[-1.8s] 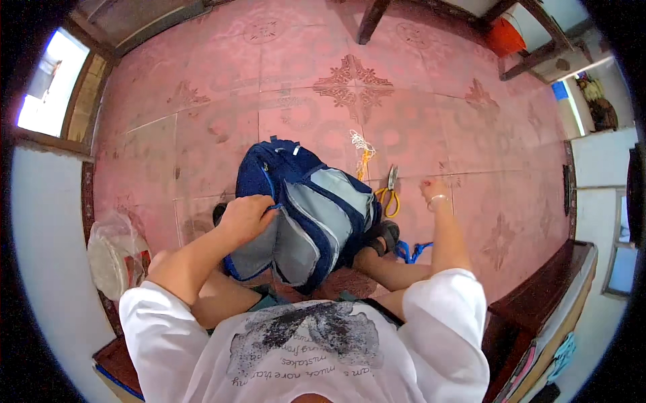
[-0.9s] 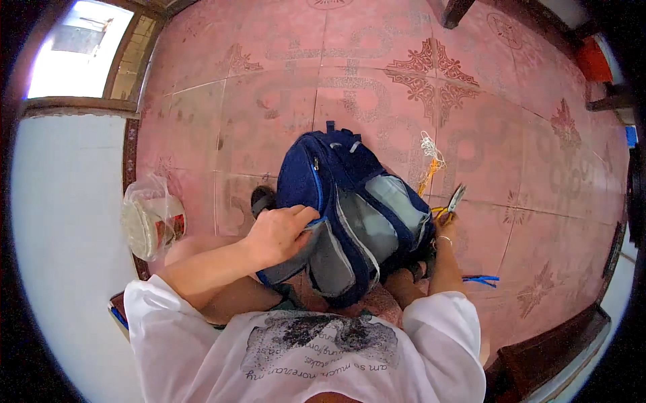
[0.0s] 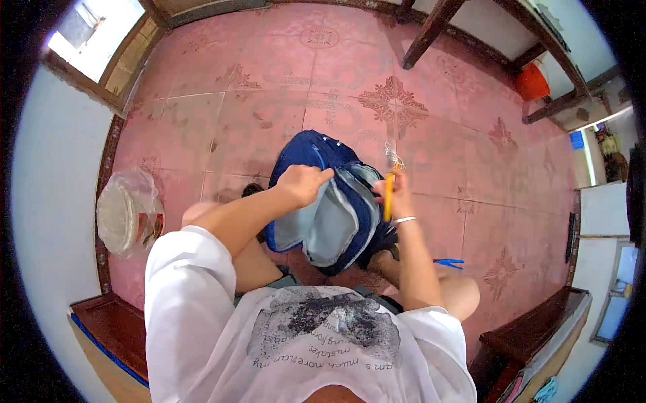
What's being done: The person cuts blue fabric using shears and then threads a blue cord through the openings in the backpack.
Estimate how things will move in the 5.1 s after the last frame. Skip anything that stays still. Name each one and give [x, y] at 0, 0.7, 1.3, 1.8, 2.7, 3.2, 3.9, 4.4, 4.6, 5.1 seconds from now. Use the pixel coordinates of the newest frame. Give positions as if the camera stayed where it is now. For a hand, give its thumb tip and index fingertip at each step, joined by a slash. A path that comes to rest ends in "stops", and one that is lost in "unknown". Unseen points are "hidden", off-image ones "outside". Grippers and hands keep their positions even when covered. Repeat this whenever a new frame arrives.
yellow-handled shears: [390, 186] [362, 225] [360, 223] [361, 230] [354, 243] [336, 251] [329, 253] [332, 251] stops
left hand: [316, 185]/[322, 179] [343, 244]/[340, 232] [340, 229]/[339, 238] [321, 207]/[332, 220] [319, 208]/[325, 208] [316, 204]/[322, 200] [320, 205]/[328, 203] [326, 210]/[332, 207] [326, 212]/[334, 209] [323, 207]/[327, 199]
right hand: [375, 184]/[388, 171] [348, 227]/[357, 215] [348, 226]/[355, 211] [350, 232]/[356, 216] [362, 235]/[347, 231] [357, 235]/[325, 244] [356, 237]/[323, 243] [359, 232]/[327, 241] [360, 228]/[329, 240] [363, 237]/[328, 248]

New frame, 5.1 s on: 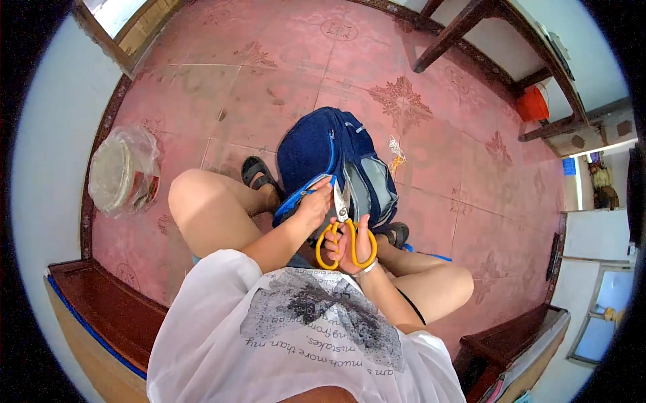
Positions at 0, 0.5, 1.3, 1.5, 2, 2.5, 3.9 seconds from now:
yellow-handled shears: [344, 226] [344, 224] [361, 223] [360, 221] [349, 227] [352, 222] [370, 200]
left hand: [330, 184]/[335, 178] [331, 185]/[339, 181] [333, 181]/[336, 176] [334, 183]/[338, 178] [327, 178]/[332, 186] [330, 177]/[336, 185] [328, 169]/[329, 168]
right hand: [369, 215]/[334, 221] [373, 212]/[335, 217] [355, 222]/[354, 219] [352, 222]/[350, 219] [341, 229]/[342, 223] [355, 219]/[345, 215] [351, 205]/[359, 185]

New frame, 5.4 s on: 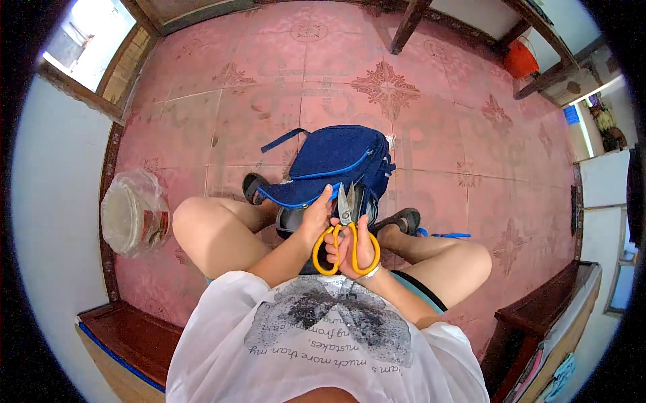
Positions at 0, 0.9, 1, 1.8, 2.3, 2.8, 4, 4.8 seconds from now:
navy blue backpack with gray lining: [335, 176] [353, 182] [353, 178] [351, 180] [346, 179] [344, 178] [348, 177] [340, 184]
yellow-handled shears: [346, 231] [402, 213] [402, 214] [386, 218] [372, 223] [382, 226] [394, 216] [399, 222]
left hand: [328, 185]/[343, 188] [335, 184]/[349, 187] [332, 181]/[347, 184] [333, 186]/[348, 188] [341, 192]/[352, 194] [350, 183]/[358, 193] [356, 190]/[369, 199] [352, 198]/[352, 194]
right hand: [368, 216]/[334, 222] [401, 205]/[372, 210] [397, 208]/[366, 216] [378, 217]/[348, 223] [373, 217]/[349, 221] [375, 222]/[354, 227] [388, 223]/[355, 226] [404, 211]/[371, 222]

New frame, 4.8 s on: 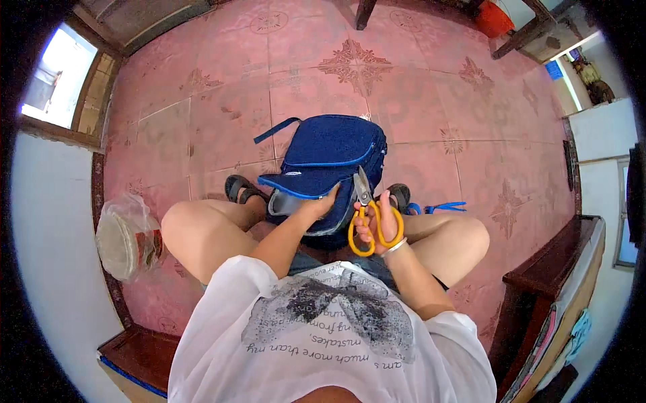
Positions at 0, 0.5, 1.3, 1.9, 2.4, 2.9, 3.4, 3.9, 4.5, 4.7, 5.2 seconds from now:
yellow-handled shears: [370, 212] [380, 204] [381, 233] stops
left hand: [341, 184]/[341, 180] [335, 168]/[342, 171] [328, 185]/[330, 188] [334, 186]/[337, 195] [343, 193]/[342, 200] [337, 189]/[338, 194] [338, 191]/[339, 197] [332, 190]/[325, 199] [342, 192]/[335, 195] [341, 196]/[335, 195] [337, 196]/[333, 201]
right hand: [393, 192]/[361, 206] [377, 204]/[371, 209] [352, 197]/[357, 199] [340, 197]/[340, 197] [353, 182]/[353, 198] [351, 187]/[356, 195] [342, 199]/[341, 195] [349, 196]/[350, 197] [343, 198]/[343, 198] stops

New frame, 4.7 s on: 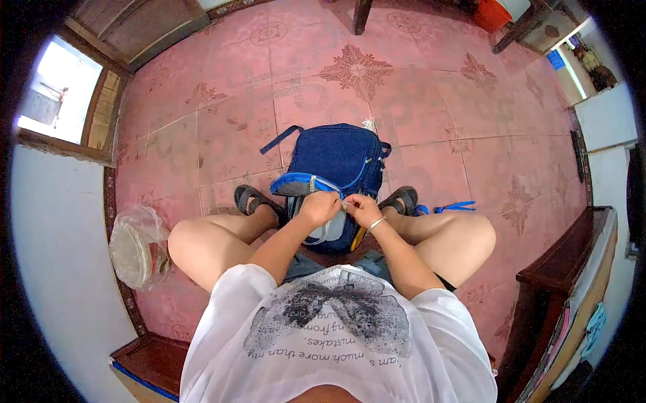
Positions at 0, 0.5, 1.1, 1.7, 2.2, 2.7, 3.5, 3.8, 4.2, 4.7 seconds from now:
left hand: [340, 202]/[335, 201] [337, 202]/[334, 207] [343, 201]/[335, 207] [341, 198]/[336, 210] [334, 189]/[336, 191] [314, 173]/[317, 173] [330, 193]/[334, 199] [333, 199]/[341, 208] [341, 209]/[345, 218] [336, 206]/[334, 213]
right hand: [342, 205]/[343, 205] [344, 208]/[344, 207] [340, 210]/[339, 213] [347, 208]/[347, 212] [338, 222]/[335, 226] [333, 250]/[329, 255] [364, 206]/[373, 203] [365, 214]/[371, 213] [348, 214]/[352, 216] [341, 208]/[349, 204]

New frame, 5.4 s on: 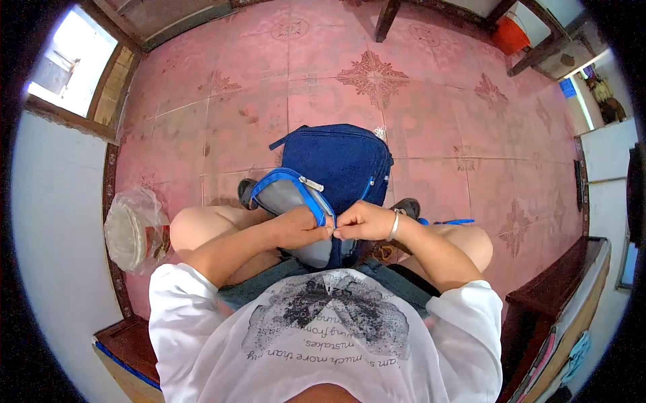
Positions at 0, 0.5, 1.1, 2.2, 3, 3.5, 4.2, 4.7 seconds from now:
navy blue backpack with gray lining: [329, 189] [329, 186] [328, 173] [318, 127] [311, 138] [304, 140] [302, 142] [298, 154]
yellow-handled shears: [384, 252] [384, 252] [384, 252] [361, 229] [349, 224] [346, 230] [346, 221] [347, 210]
left hand: [327, 233]/[324, 234] [326, 240]/[325, 241] [299, 162]/[301, 173] [267, 129]/[273, 136] [281, 158]/[287, 162] [298, 165]/[306, 167] [291, 162]/[296, 162] [291, 173]/[296, 179]
right hand: [338, 236]/[348, 237] [340, 237]/[350, 244] [369, 244]/[373, 243] [346, 261]/[349, 262] [346, 254]/[350, 255] [347, 236]/[351, 236] [342, 244]/[346, 245] [371, 210]/[368, 227]

